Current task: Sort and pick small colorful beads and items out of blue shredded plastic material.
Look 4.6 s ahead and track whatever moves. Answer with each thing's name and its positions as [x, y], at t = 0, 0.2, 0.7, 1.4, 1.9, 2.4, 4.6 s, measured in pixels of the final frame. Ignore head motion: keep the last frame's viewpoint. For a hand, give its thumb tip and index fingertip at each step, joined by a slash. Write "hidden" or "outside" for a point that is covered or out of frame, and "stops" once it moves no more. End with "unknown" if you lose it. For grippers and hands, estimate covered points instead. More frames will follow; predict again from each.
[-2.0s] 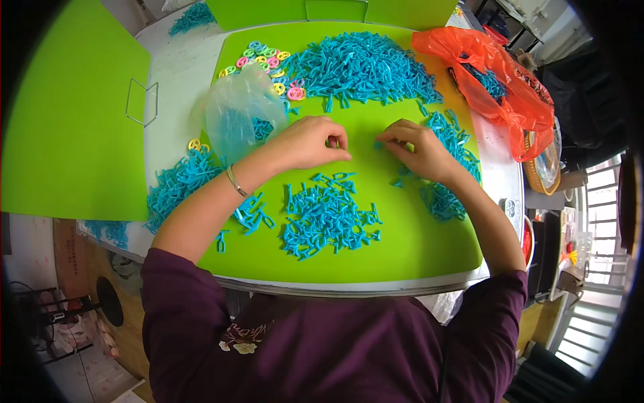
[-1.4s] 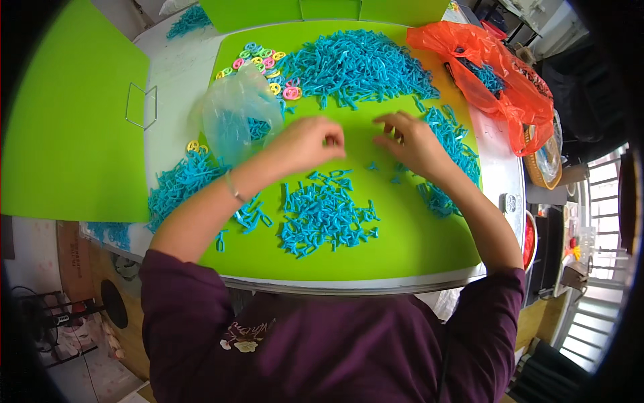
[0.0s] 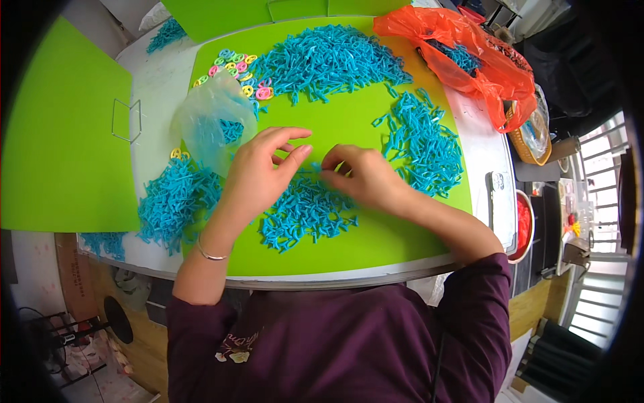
left hand: [311, 150]/[306, 136] [314, 139]/[308, 115] [351, 102]/[362, 85] [321, 92]/[324, 71] [329, 109]/[330, 85] [358, 109]/[363, 102] [311, 179]/[310, 168]
right hand: [330, 174]/[330, 166] [382, 143]/[386, 135] [380, 79]/[373, 71] [380, 88]/[364, 78] [379, 95]/[372, 87] [400, 106]/[395, 96] [362, 114]/[360, 104]

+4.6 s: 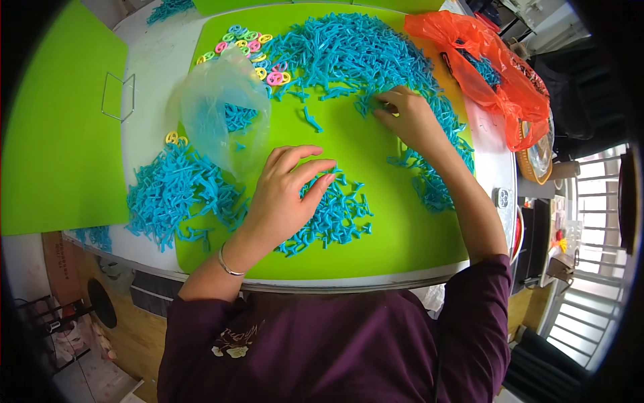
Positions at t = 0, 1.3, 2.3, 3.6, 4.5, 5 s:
left hand: [329, 179]/[328, 166] [346, 199]/[343, 172] [346, 195]/[342, 148] [351, 208]/[351, 178] [351, 204]/[352, 170] [356, 210]/[355, 169]
right hand: [383, 114]/[381, 103] [405, 107]/[406, 98] [366, 126]/[353, 112] [418, 142]/[421, 123] [420, 92]/[419, 87] [374, 137]/[370, 110]

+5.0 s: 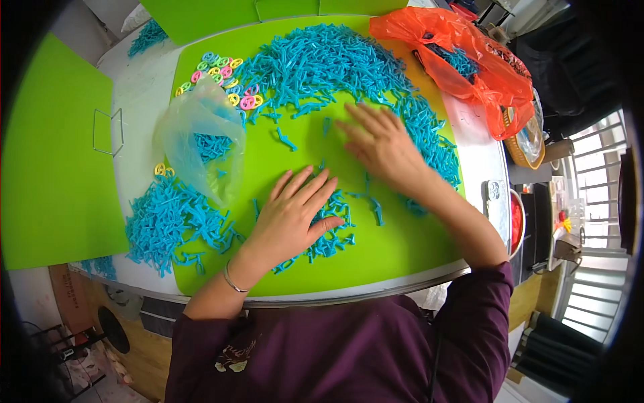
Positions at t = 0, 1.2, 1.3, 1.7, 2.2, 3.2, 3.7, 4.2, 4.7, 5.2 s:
long blue plastic piece: [377, 210] [377, 210] [377, 210] [377, 210] [377, 210] [377, 210] [399, 238] [404, 246] stops
left hand: [339, 222]/[333, 182] [333, 218]/[328, 184] [333, 219]/[330, 183] [337, 225]/[333, 187] [335, 222]/[329, 192] [333, 220]/[330, 182] [335, 227]/[334, 200] [329, 216]/[326, 183] [330, 217]/[326, 184] [319, 198]/[315, 176]
right hand: [350, 147]/[342, 121] [408, 128]/[412, 125] [403, 126]/[407, 122] [374, 131]/[369, 114] [391, 120]/[396, 113] [376, 139]/[375, 133] [402, 171]/[395, 163] [358, 166]/[348, 154] [370, 161]/[361, 151] [345, 185]/[343, 172]

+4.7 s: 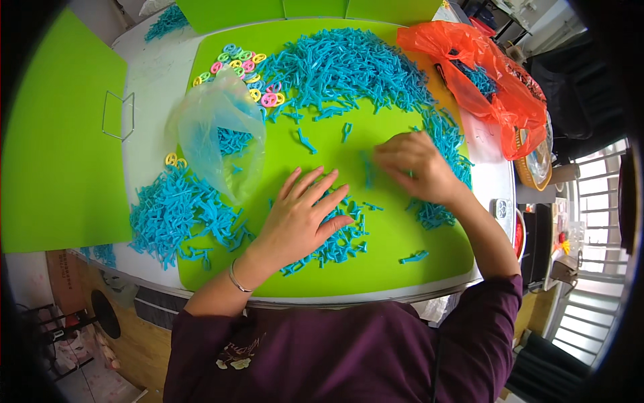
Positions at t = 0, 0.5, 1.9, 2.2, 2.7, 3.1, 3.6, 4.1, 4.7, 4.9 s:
left hand: [346, 222]/[345, 189] [337, 202]/[335, 180] [368, 146]/[366, 137] [398, 127]/[396, 123] [375, 132]/[382, 132] [356, 142]/[359, 130] [379, 107]/[380, 96] [424, 98]/[425, 93] [397, 106]/[392, 106] [386, 114]/[383, 128]
right hand: [390, 170]/[382, 160] [363, 191]/[362, 179] [416, 136]/[415, 130] [434, 134]/[434, 128] [406, 150]/[401, 138] [406, 127]/[405, 121] [408, 126]/[403, 114] [399, 123]/[390, 111] [436, 139]/[435, 134] [396, 153]/[392, 148]

